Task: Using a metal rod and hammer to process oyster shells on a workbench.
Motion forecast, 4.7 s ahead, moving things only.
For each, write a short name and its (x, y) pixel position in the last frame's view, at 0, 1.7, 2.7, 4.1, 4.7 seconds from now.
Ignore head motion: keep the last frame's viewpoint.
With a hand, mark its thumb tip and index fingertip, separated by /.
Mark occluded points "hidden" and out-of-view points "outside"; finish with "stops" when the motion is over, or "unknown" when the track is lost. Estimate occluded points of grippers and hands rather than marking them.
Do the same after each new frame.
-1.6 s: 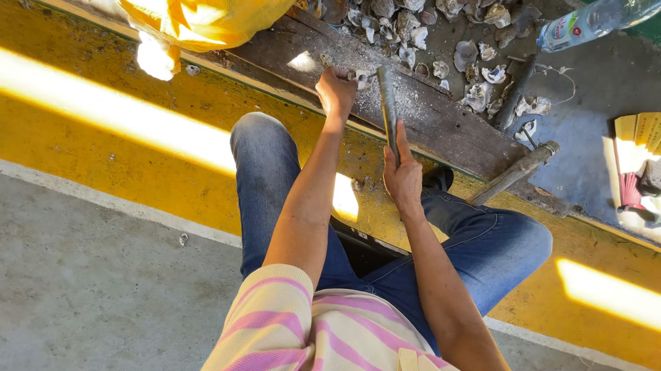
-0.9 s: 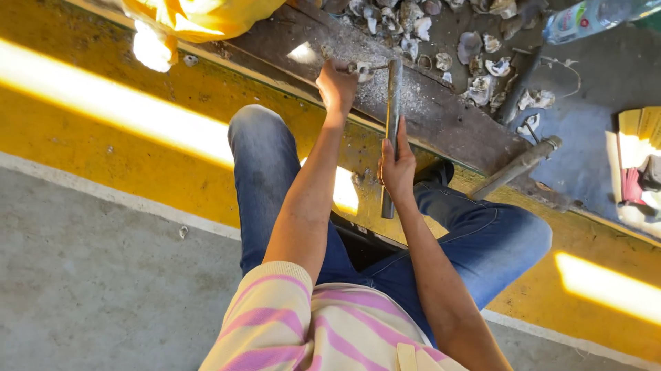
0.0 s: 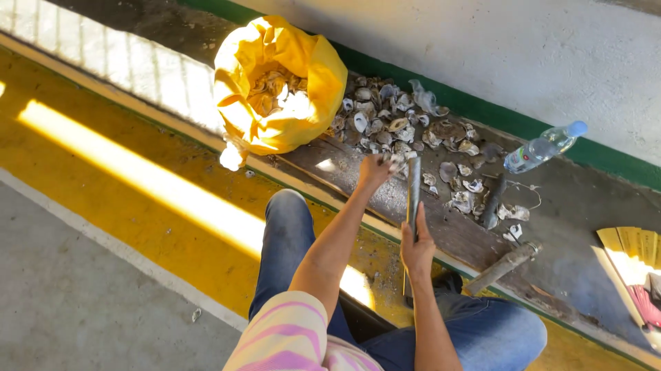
metal pipe hammer with spike: (411, 222) (519, 180) (516, 154) (503, 165) (449, 171)
right hand: (403, 223)/(419, 203) (491, 201)/(525, 191) (484, 166)/(514, 164) (482, 176)/(511, 170) (441, 181)/(465, 165)

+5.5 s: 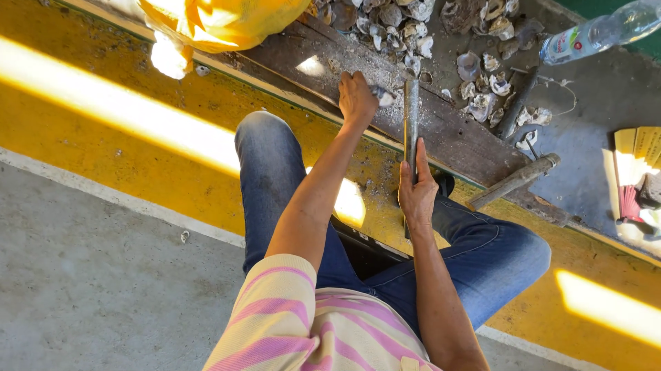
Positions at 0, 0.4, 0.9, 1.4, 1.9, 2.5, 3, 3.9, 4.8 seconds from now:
metal pipe hammer with spike: (411, 153) (411, 132) (398, 144) (395, 138) (401, 146) (454, 134) (559, 130) (485, 117) (402, 125)
white and dark oyster shell: (383, 97) (374, 89) (377, 92) (379, 84) (377, 88) outside hidden hidden hidden
large flat grey oyster shell: (460, 14) (460, 14) (460, 14) (460, 14) (460, 14) (460, 14) (460, 14) (391, 53) (372, 76)
left hand: (372, 97)/(361, 80) (364, 86)/(359, 83) (368, 88)/(357, 83) (374, 87)/(366, 82) (369, 86)/(367, 89) (303, 4)/(302, 1) (446, 28)/(457, 7) (384, 52)/(379, 48) (363, 70)/(357, 78)
right hand: (404, 162)/(424, 139) (404, 153)/(424, 129) (398, 156)/(413, 130) (390, 154)/(408, 129) (395, 158)/(410, 135) (444, 145)/(470, 120) (536, 138)/(570, 132) (473, 134)/(499, 113) (401, 139)/(417, 115)

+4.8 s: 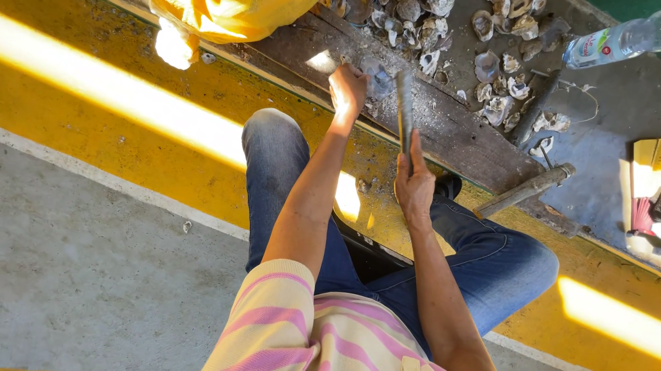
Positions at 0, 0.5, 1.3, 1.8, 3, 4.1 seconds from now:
metal pipe hammer with spike: (406, 139) (406, 139) (407, 147) (408, 149) (442, 145) (586, 123)
large flat grey oyster shell: (378, 82) (381, 82) (380, 75) (384, 71) (416, 39) hidden
left hand: (368, 75)/(362, 83) (366, 78)/(359, 83) (375, 77)/(365, 80) (378, 73)/(369, 73) (407, 39)/(403, 40) (460, 33)/(471, 17)
right hand: (405, 154)/(423, 130) (405, 153)/(423, 130) (401, 154)/(421, 130) (400, 154)/(421, 131) (431, 161)/(456, 134) (549, 135)/(591, 128)

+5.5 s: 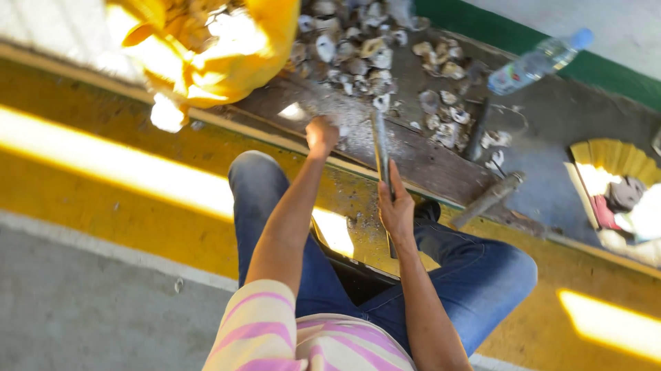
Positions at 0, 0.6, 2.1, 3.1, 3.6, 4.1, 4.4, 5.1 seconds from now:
metal pipe hammer with spike: (384, 177) (367, 165) (369, 165) (380, 170) (377, 167) (373, 183) (366, 171) (402, 155)
cupped white oyster shell: (342, 131) (341, 118) (345, 120) (346, 122) (347, 122) (351, 134) (353, 122) (373, 81)
left hand: (334, 127)/(331, 121) (329, 119)/(329, 116) (343, 116)/(331, 121) (342, 112)/(342, 111) (338, 123)/(335, 121) (343, 124)/(336, 122) (345, 124)/(342, 126) (362, 81)/(361, 81)
right hand: (378, 182)/(390, 161) (367, 176)/(377, 155) (370, 178)/(380, 156) (375, 175)/(386, 153) (375, 179)/(386, 156) (369, 180)/(380, 158) (362, 177)/(378, 155) (396, 172)/(414, 146)

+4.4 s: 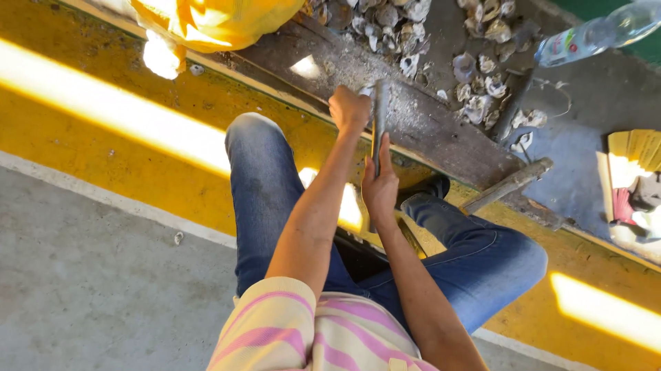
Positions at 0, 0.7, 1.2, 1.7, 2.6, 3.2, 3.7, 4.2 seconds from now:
metal pipe hammer with spike: (377, 149) (420, 136) (436, 141) (449, 150) (511, 140) (606, 126) (590, 127) (465, 130)
cupped white oyster shell: (367, 93) (392, 46) (406, 41) (401, 28) outside hidden hidden hidden
round white oyster shell: hidden hidden hidden hidden hidden hidden (439, 15) (385, 90)
left hand: (357, 94)/(354, 97) (382, 47)/(381, 46) (398, 36)/(392, 37) (398, 10)/(393, 16) outside (430, 23)/(448, 1) (432, 13)/(434, 5) (378, 79)/(386, 80)
right hand: (372, 156)/(392, 132) (411, 154)/(434, 127) (419, 162)/(444, 136) (429, 166)/(459, 142) (488, 153)/(526, 129) (583, 137)/(612, 133) (568, 137)/(589, 134) (457, 142)/(486, 115)

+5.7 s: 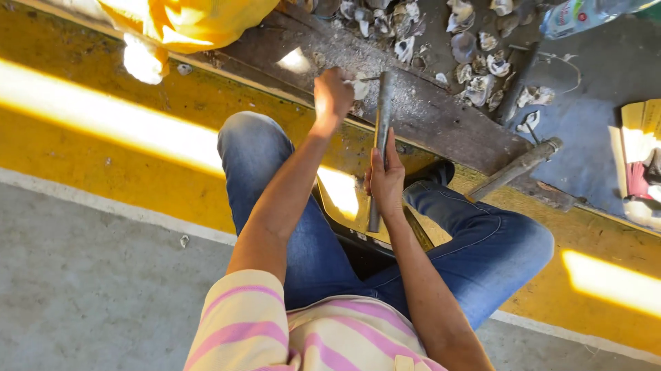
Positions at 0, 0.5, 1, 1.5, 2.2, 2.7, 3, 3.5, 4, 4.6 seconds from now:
metal pipe hammer with spike: (380, 146) (401, 136) (452, 142) (508, 141) (566, 121) (564, 108) (564, 108) (559, 119) (434, 159) (512, 150)
round white oyster shell: (358, 88) (377, 70) (364, 64) hidden hidden hidden hidden hidden hidden hidden
rough cream oyster shell: (460, 14) (460, 14) (460, 14) (460, 14) (442, 3) (427, 9) (417, 12) (399, 19) (378, 56) (353, 100)
left hand: (348, 85)/(346, 78) (368, 74)/(371, 73) (350, 59)/(352, 57) (371, 43)/(367, 34) (417, 43)/(435, 16) (417, 19)/(418, 10) (417, 21)/(416, 17) (396, 13)/(393, 18) (352, 106)/(352, 103) (342, 94)/(344, 81)
right hand: (378, 151)/(393, 130) (393, 157)/(415, 129) (438, 157)/(464, 127) (489, 157)/(520, 134) (553, 129)/(573, 123) (549, 117)/(570, 109) (547, 116)/(568, 108) (541, 131)/(569, 118) (432, 166)/(451, 139) (496, 158)/(524, 140)

